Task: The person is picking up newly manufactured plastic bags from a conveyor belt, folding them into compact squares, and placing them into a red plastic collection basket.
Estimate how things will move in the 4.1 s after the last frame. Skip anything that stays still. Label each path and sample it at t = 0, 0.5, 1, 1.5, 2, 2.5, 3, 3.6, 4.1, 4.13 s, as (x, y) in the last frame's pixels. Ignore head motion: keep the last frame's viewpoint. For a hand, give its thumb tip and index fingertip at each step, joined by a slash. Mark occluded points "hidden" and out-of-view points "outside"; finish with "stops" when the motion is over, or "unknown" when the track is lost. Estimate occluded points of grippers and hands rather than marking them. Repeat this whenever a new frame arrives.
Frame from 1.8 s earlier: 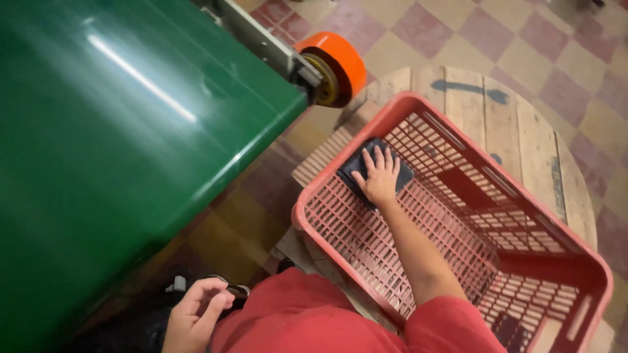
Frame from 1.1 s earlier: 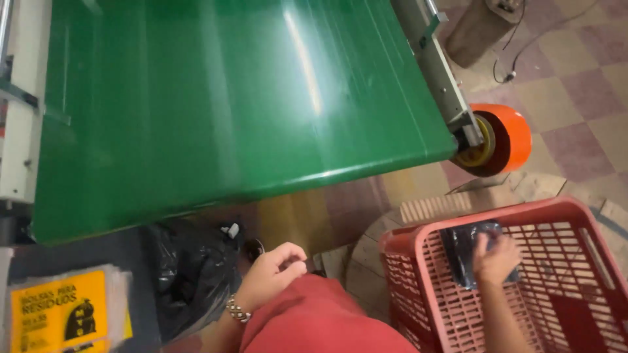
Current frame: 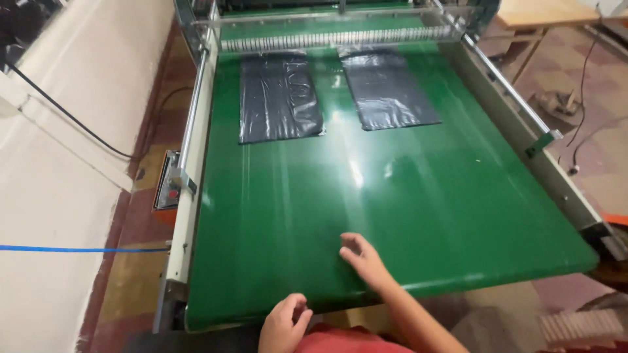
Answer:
black plastic bag stack: (279, 96) (279, 96) (279, 180) (292, 187) (309, 200) (308, 191) (307, 189) (305, 205) (312, 206) (312, 208)
left hand: (307, 312)/(305, 305) (326, 296)/(312, 262) (336, 287)/(324, 255) (259, 275)/(265, 261) (271, 205)/(271, 199) (266, 159)/(262, 156) (300, 168)/(295, 167) (240, 199)/(259, 200) (319, 210)/(310, 190) (317, 211)/(307, 190)
right hand: (343, 249)/(342, 236) (353, 227)/(356, 224) (334, 220)/(339, 233) (352, 242)/(347, 231) (375, 211)/(376, 211) (340, 160)/(346, 163) (331, 156)/(333, 147) (358, 210)/(354, 203) (298, 204)/(302, 181) (300, 206)/(305, 182)

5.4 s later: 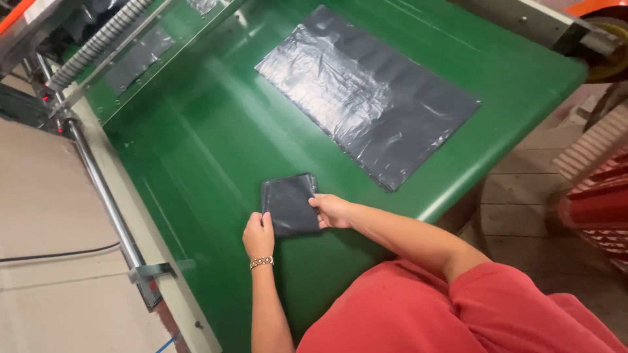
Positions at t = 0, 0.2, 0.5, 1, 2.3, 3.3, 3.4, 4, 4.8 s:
black plastic bag stack: (291, 205) (279, 218) (271, 226) stops
black plastic bag stack: (365, 96) (365, 96) (358, 101) (355, 91) (336, 132) (351, 140) (352, 141) (362, 144) (377, 132)
left hand: (268, 215)/(265, 222) (258, 224)/(253, 230) (342, 204)/(328, 191) (427, 183)/(400, 159) (290, 129)/(277, 127) (286, 147)/(307, 137) (293, 148)/(308, 140) (362, 171)/(357, 172) (351, 125)/(344, 131)
right hand: (308, 200)/(305, 200) (354, 174)/(351, 169) (454, 106)/(481, 90) (454, 86)/(450, 66) (346, 62)/(352, 56) (407, 102)/(395, 98) (410, 106)/(398, 103) (375, 174)/(355, 155) (387, 120)/(387, 126)

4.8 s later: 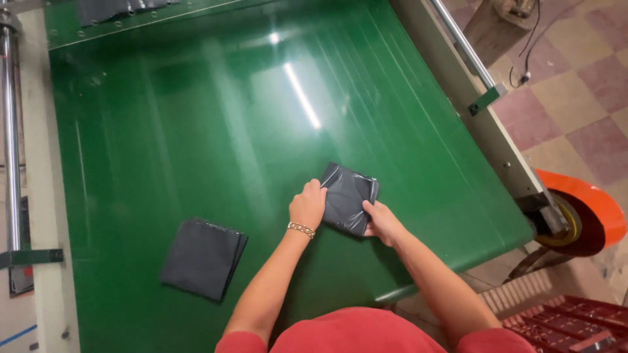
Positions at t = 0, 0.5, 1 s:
black plastic bag stack: (348, 199) (341, 216) (188, 263)
left hand: (326, 191)/(317, 192) (322, 211)/(314, 214) (155, 257)/(146, 266)
right hand: (362, 202)/(359, 204) (362, 210)/(379, 184) (211, 261)/(215, 248)

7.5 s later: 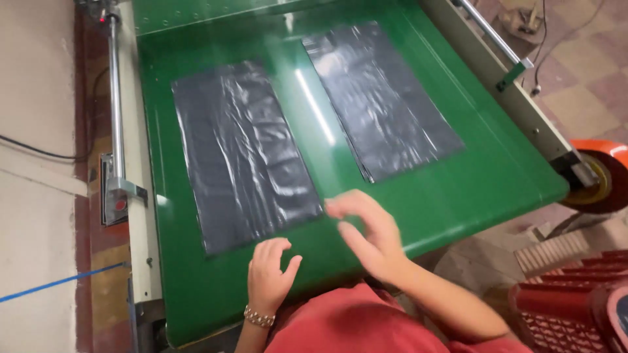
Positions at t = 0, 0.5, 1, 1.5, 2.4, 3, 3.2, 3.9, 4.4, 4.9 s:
black plastic bag stack: (245, 155) (243, 178) (237, 179) (265, 218) (259, 184) (258, 189) (258, 205) (266, 216) (267, 218) (282, 238)
left hand: (298, 257)/(290, 247) (315, 269)/(295, 238) (270, 262)/(255, 242) (237, 248)/(234, 241) (204, 166)/(198, 164) (213, 176)/(241, 177) (190, 196)/(222, 192) (251, 213)/(234, 193) (241, 250)/(227, 224) (270, 246)/(268, 255)
right hand: (345, 236)/(337, 230) (308, 199)/(314, 208) (312, 225)/(305, 206) (354, 232)/(345, 220) (283, 135)/(288, 119) (287, 158)/(287, 151) (308, 199)/(306, 196) (267, 231)/(267, 201) (293, 212)/(300, 176) (287, 264)/(283, 264)

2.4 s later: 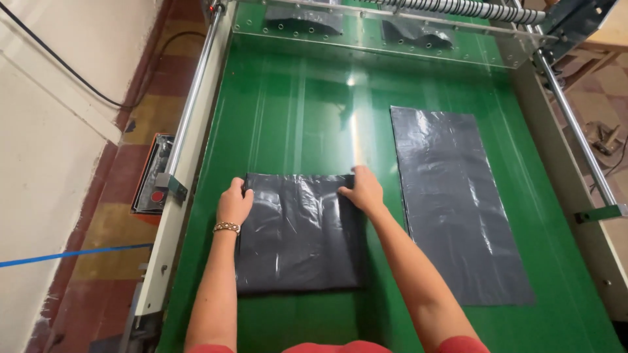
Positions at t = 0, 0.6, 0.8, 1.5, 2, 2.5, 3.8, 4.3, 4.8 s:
black plastic bag stack: (299, 232) (299, 244) (295, 262) (301, 281) (301, 282) (311, 312) (302, 271) stops
black plastic bag stack: (456, 202) (456, 202) (456, 202) (456, 202) (456, 202) (456, 202) (463, 209) (440, 271) (393, 226)
left hand: (252, 192)/(245, 187) (260, 212)/(286, 221) (228, 222)/(261, 230) (282, 264)/(274, 239) (259, 304)/(255, 271) (292, 316)/(286, 322) (460, 325)/(452, 290) (397, 340)/(399, 335) (382, 196)/(366, 194)
right hand: (342, 191)/(352, 175) (340, 219)/(342, 212) (346, 274)/(347, 272) (297, 303)/(308, 268) (328, 284)/(348, 248) (303, 344)/(298, 340) (540, 282)/(556, 267) outside/(546, 339) (461, 194)/(464, 186)

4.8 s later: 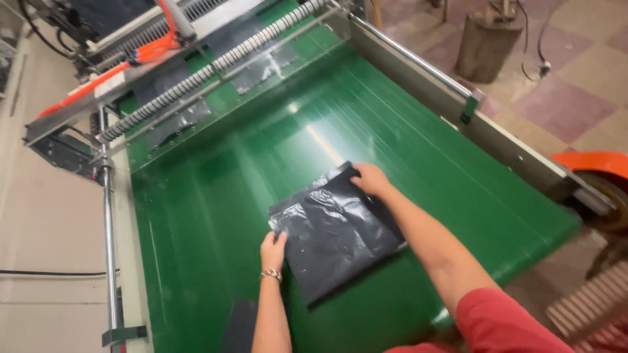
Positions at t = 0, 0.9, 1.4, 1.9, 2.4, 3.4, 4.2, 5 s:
black plastic bag stack: (242, 328) (242, 328) (242, 328) (242, 328) (242, 328) (242, 328) (257, 340) outside
black plastic bag stack: (336, 233) (339, 232) (345, 249) (349, 251) (356, 249) (397, 238) (279, 310) (294, 329)
left hand: (284, 230)/(278, 233) (292, 227)/(314, 225) (272, 262)/(288, 256) (347, 268)/(326, 246) (340, 296)/(338, 296) (359, 245)/(350, 244) (231, 330)/(219, 331) outside
right hand: (351, 178)/(352, 169) (345, 185)/(344, 175) (392, 249)/(382, 244) (332, 261)/(331, 228) (351, 300)/(336, 280) (403, 249)/(407, 243) (272, 332)/(274, 315) outside/(263, 348)

